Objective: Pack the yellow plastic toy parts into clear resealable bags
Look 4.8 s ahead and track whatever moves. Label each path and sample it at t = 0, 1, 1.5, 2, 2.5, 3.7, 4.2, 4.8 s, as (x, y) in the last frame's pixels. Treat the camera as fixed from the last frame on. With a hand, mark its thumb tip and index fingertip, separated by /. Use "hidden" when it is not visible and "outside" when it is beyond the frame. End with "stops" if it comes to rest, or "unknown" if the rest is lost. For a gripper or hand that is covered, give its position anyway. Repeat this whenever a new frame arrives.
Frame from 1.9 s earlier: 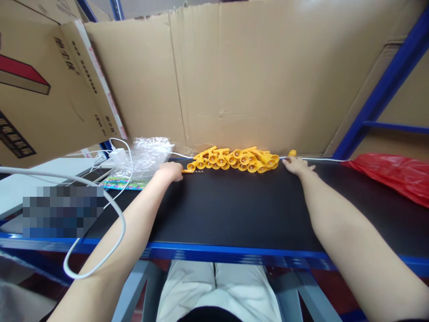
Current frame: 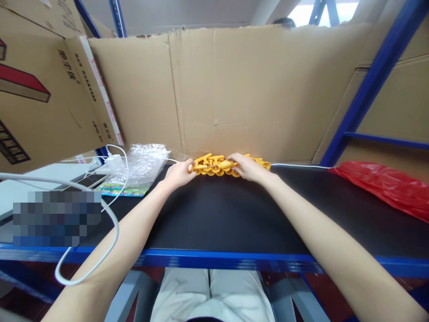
right hand: (233, 168)/(225, 162) (223, 162)/(223, 165) (223, 171)/(224, 167) (225, 163)/(221, 171) (225, 162)/(226, 175) (223, 170)/(220, 167) stops

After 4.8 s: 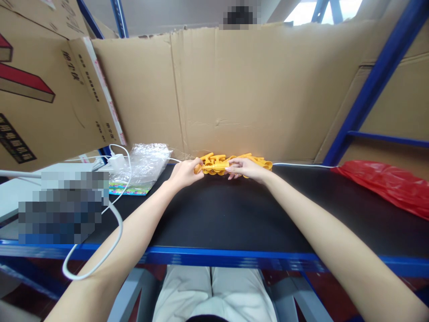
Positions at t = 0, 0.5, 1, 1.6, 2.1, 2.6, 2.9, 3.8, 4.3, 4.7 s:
yellow toy head piece with spring: (203, 168) (209, 151) (232, 144) hidden hidden hidden hidden (229, 153) (228, 152) (217, 157)
yellow toy tube handle: (222, 166) (231, 153) (243, 152) hidden hidden hidden hidden (244, 154) (243, 153) (236, 155)
clear bag with colorful header: (141, 168) (141, 168) (141, 168) (141, 168) (141, 168) (145, 163) (190, 147) (195, 167) (195, 166) (194, 180)
left hand: (202, 173)/(202, 166) (201, 168)/(199, 155) (201, 172)/(201, 171) (197, 171)/(196, 172) (163, 172)/(153, 159) (162, 166)/(161, 157) (186, 167)/(198, 152) (202, 179)/(204, 174) (201, 179)/(210, 170) (187, 184)/(192, 189)
right hand: (225, 169)/(224, 166) (232, 157)/(235, 150) (248, 158)/(246, 150) (245, 164)/(236, 150) (244, 166)/(235, 154) (244, 166)/(235, 155) (244, 165)/(237, 154) (248, 158)/(246, 152) (248, 156)/(245, 150) (238, 158)/(243, 152)

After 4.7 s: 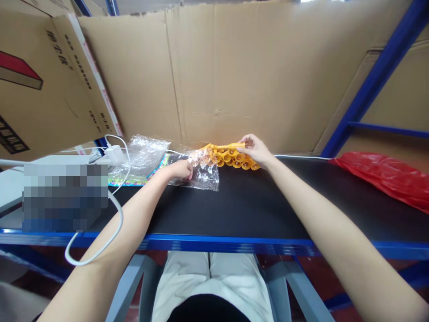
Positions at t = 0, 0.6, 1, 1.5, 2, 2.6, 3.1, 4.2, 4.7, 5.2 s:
yellow toy head piece with spring: (216, 148) (208, 163) (214, 176) (215, 175) (208, 174) (195, 166) (195, 166) (179, 178) (175, 188) (175, 188)
yellow toy tube handle: (235, 146) (229, 155) (230, 166) (229, 169) (219, 169) (218, 164) (217, 166) (199, 179) stops
clear bag with colorful header: (192, 171) (191, 172) (186, 169) (186, 167) (189, 167) (202, 159) (220, 164) (208, 177) (205, 182) (210, 181)
left hand: (186, 175)/(190, 180) (201, 173)/(195, 175) (216, 184)/(206, 186) (210, 176)/(206, 180) (206, 161)/(203, 165) (175, 154)/(178, 146) (193, 157)/(198, 154) (184, 170)/(191, 163) (188, 168)/(190, 157) (202, 172)/(198, 162)
right hand: (237, 149)/(242, 143) (232, 158)/(235, 151) (234, 169)/(231, 161) (230, 174)/(226, 168) (218, 175)/(214, 168) (219, 169)/(217, 161) (221, 166)/(217, 162) (246, 149)/(244, 151) (244, 160)/(245, 154) (240, 160)/(243, 156)

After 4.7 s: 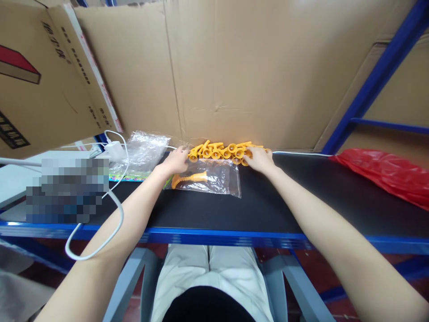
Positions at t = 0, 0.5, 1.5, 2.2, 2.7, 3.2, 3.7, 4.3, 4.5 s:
yellow toy head piece with spring: (178, 180) (178, 180) (178, 180) (178, 180) (178, 180) (169, 177) (164, 177) stops
clear bag with colorful header: (205, 177) (210, 176) (203, 174) (198, 174) (199, 173) (193, 173) (189, 174) stops
yellow plastic toy horn: hidden (246, 155) (227, 162) (236, 165) (224, 158) (225, 157) (232, 159) (230, 164) (230, 165)
left hand: (188, 164)/(191, 153) (202, 168)/(199, 158) (198, 169)/(194, 157) (194, 167)/(190, 157) (195, 163)/(191, 154) (214, 171)/(223, 169) (208, 175)/(208, 177) (212, 184)/(206, 180) (210, 182)/(205, 180)
right hand: (244, 155)/(245, 150) (240, 155)/(243, 151) (237, 160)/(236, 155) (242, 157)/(245, 156) (236, 153)/(237, 152) (237, 153)/(238, 150) (241, 153)/(242, 151) (239, 156)/(239, 154) (239, 157)/(239, 155)

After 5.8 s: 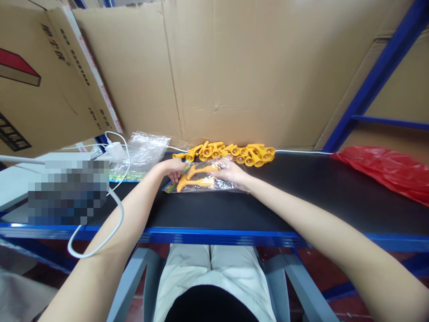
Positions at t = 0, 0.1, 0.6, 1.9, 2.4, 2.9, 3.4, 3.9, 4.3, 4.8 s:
yellow toy head piece with spring: (183, 183) (183, 183) (184, 181) (170, 181) stops
yellow toy tube handle: (205, 182) (205, 181) (206, 179) (192, 181) stops
yellow plastic toy horn: (202, 169) (202, 169) (200, 167) (195, 167) (191, 167) stops
yellow plastic toy horn: hidden hidden hidden hidden hidden hidden (203, 151) (201, 140) (231, 120) (227, 169)
left hand: (191, 164)/(185, 175) (191, 164)/(186, 174) (192, 159)/(187, 164) stops
right hand: (211, 174)/(212, 167) (212, 174)/(212, 169) (212, 174)/(213, 167) (212, 178)/(203, 173) (238, 153)/(234, 140) (216, 150)/(204, 141) (211, 153)/(201, 152) (207, 143)/(205, 137) (224, 126)/(225, 120) (229, 174)/(219, 168)

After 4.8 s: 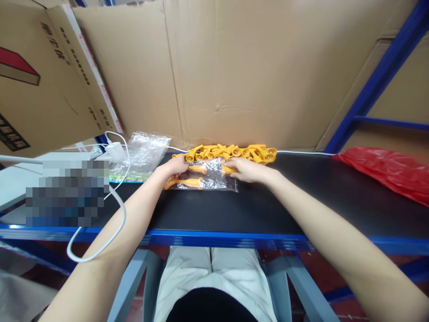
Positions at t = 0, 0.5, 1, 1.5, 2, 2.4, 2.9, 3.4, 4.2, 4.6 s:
yellow toy head piece with spring: (172, 182) (172, 182) (172, 182) (172, 182) (179, 186) (185, 183) (187, 182) (185, 183) stops
yellow toy tube handle: (194, 182) (194, 182) (194, 182) (194, 182) (202, 187) (209, 186) (211, 184) (208, 185) stops
clear bag with colorful header: (202, 175) (202, 176) (204, 178) (206, 181) (208, 180) (213, 176) stops
yellow plastic toy horn: (193, 168) (194, 168) (196, 170) (199, 173) (202, 173) (204, 172) stops
yellow plastic toy horn: (229, 170) (225, 176) (223, 168) (222, 173) (219, 170) (212, 166) (212, 166) (212, 166) (214, 168) (218, 170)
left hand: (188, 167)/(186, 167) (189, 167)/(187, 167) (192, 169)/(191, 168) (195, 167)/(194, 168) (193, 168)/(189, 169) (197, 165)/(194, 170) (197, 164)/(196, 168) (198, 160)/(193, 162) (199, 162)/(196, 162) (204, 165)/(199, 169)
right hand: (231, 175)/(221, 169) (230, 177)/(233, 177) (231, 171)/(234, 174) (226, 176)/(232, 179) (227, 172)/(229, 175) (223, 166)/(222, 160) (221, 168)/(228, 166) (224, 171)/(225, 165) (223, 171)/(224, 166) (219, 168)/(220, 172)

